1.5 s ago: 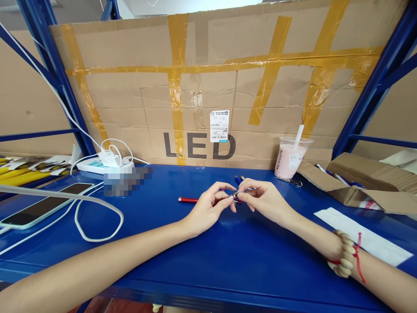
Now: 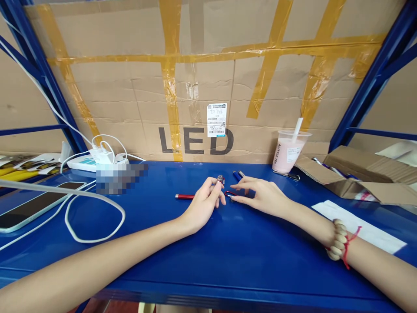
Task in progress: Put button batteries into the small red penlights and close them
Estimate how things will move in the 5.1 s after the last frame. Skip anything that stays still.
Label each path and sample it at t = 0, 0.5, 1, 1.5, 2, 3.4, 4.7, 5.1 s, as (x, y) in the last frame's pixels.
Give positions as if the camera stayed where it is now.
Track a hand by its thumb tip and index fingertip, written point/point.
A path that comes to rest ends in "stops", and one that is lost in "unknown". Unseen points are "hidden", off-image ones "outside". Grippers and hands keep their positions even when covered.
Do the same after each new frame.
red penlight battery barrel: (218, 183) (213, 186) (215, 188) (218, 191) (221, 190) (225, 182) (249, 177) (249, 177)
red penlight battery barrel: (185, 197) (185, 197) (185, 197) (185, 197) (185, 197) (185, 197) (193, 196) (199, 194)
red penlight front half: (238, 198) (239, 198) (239, 199) (240, 203) (244, 183) (242, 184) (258, 182) (258, 182)
left hand: (224, 181)/(223, 189) (227, 188)/(219, 192) (228, 187)/(219, 195) (228, 191)/(223, 198) (230, 188)/(226, 198) (225, 195)/(220, 181) (197, 200)/(196, 193) (196, 193)/(199, 192)
right hand: (235, 195)/(231, 189) (237, 194)/(235, 194) (231, 203)/(223, 194) (230, 204)/(227, 207) (239, 185)/(233, 183) (237, 185)/(231, 179) (257, 162)/(249, 164) (231, 186)/(227, 182)

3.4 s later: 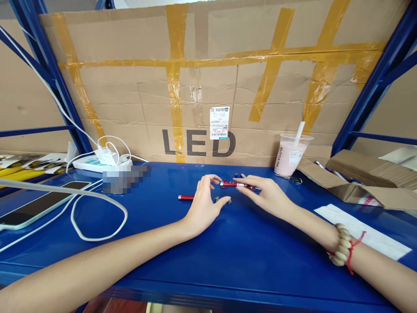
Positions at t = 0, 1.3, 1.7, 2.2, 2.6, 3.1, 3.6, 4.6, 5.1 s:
red penlight battery barrel: (227, 184) (252, 179) stops
red penlight battery barrel: (187, 198) (195, 197) (200, 196) (207, 185) (217, 190) (206, 180) (204, 168) (201, 189) (200, 186)
red penlight front half: (244, 186) (260, 185) stops
small stack of button batteries: (229, 202) (229, 202) (229, 202) (229, 202) (229, 202) (229, 202) (226, 200) (206, 186) hidden
left hand: (228, 197)/(222, 183) (199, 201)/(198, 194) (198, 194)/(201, 194) (213, 187)/(215, 183) (222, 191)/(228, 193) (217, 181)/(218, 182) (209, 168)/(213, 171) (213, 191)/(218, 192) (209, 185)/(210, 188)
right hand: (239, 187)/(233, 181) (259, 165)/(251, 166) (233, 188)/(229, 184) (226, 204)/(218, 193) (229, 201)/(223, 196) (232, 199)/(229, 199) (227, 196)/(232, 195) (214, 188)/(213, 194) (213, 196)/(215, 195)

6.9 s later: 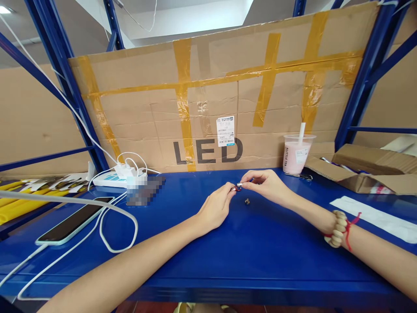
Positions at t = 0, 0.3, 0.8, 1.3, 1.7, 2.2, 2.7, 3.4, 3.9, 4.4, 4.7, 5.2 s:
red penlight battery barrel: (233, 189) (234, 190) (237, 200) (235, 197) (232, 194) (231, 189) (234, 193) (230, 195) (229, 193) stops
small stack of button batteries: (239, 185) (240, 187) (242, 199) (241, 195) hidden hidden hidden hidden hidden hidden hidden hidden
left hand: (234, 191)/(235, 197) (235, 191)/(239, 196) (239, 200)/(245, 202) (237, 198)/(243, 199) (234, 193)/(239, 193) (232, 190)/(237, 192) (234, 194)/(238, 196) (234, 197)/(236, 200) (234, 193)/(238, 194) stops
right hand: (240, 184)/(240, 186) (240, 187)/(240, 189) (243, 199)/(245, 201) (239, 196)/(251, 208) (239, 192)/(243, 198) (241, 190)/(240, 190) (242, 189)/(242, 193) (239, 196)/(241, 199) (237, 192)/(241, 196) (238, 188)/(241, 191) (244, 188)/(248, 192) (242, 192)/(240, 192)

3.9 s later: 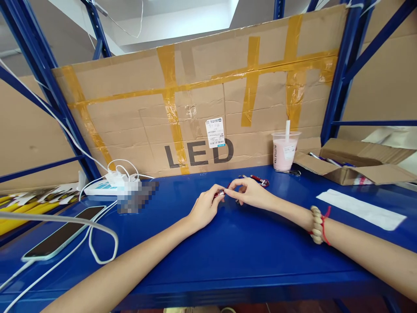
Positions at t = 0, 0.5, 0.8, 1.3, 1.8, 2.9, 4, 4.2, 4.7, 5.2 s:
red penlight battery barrel: (218, 194) (219, 193) (217, 192) (219, 192) (218, 191) (221, 194) (221, 192) (222, 193) (224, 202) (222, 197)
left hand: (223, 194)/(227, 194) (221, 194)/(225, 193) (220, 194)/(223, 193) (222, 194)/(225, 193) (221, 194)/(224, 191) (225, 196)/(226, 193) (221, 192)/(227, 196) (222, 193)/(228, 199) (226, 203)/(231, 207) (225, 198)/(232, 197)
right hand: (225, 193)/(230, 197) (227, 189)/(230, 192) (233, 188)/(237, 192) (231, 193)/(230, 192) (226, 205)/(229, 202) (227, 201)/(228, 202) (225, 187)/(226, 188) (226, 191)/(227, 192) (229, 198)/(232, 205) (223, 198)/(233, 207)

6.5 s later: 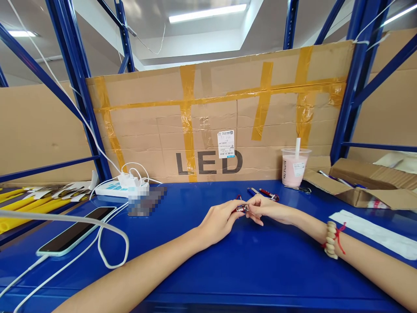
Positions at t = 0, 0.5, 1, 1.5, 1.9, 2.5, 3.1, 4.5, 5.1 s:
left hand: (241, 212)/(249, 207) (238, 209)/(245, 208) (237, 209)/(243, 209) (237, 211)/(241, 213) (238, 212)/(242, 212) (239, 212)/(242, 211) (238, 213)/(242, 212) (234, 206)/(236, 212) (233, 206)/(237, 209)
right hand: (246, 206)/(249, 218) (243, 204)/(244, 217) (240, 205)/(242, 222) (240, 206)/(242, 223) (239, 206)/(245, 221) (241, 206)/(246, 218) (240, 211)/(245, 218) (237, 208)/(237, 205) (238, 206)/(239, 205)

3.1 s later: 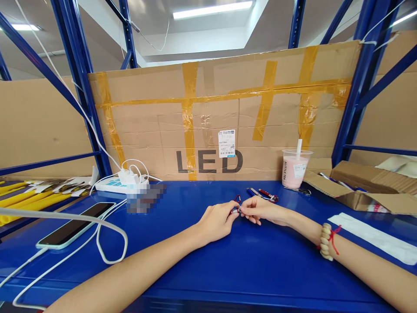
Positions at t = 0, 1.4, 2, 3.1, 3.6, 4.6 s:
red penlight battery barrel: (235, 210) (232, 204) (233, 204) (233, 205) (232, 209) (230, 200)
left hand: (237, 212)/(240, 211) (233, 205)/(234, 211) (232, 205)/(235, 208) (232, 206)/(236, 210) (235, 211)/(233, 213) (230, 201)/(235, 206)
right hand: (238, 210)/(243, 217) (236, 207)/(236, 204) (236, 205)/(238, 204) (236, 205)/(238, 206) (236, 208)/(239, 212) (235, 202)/(235, 199)

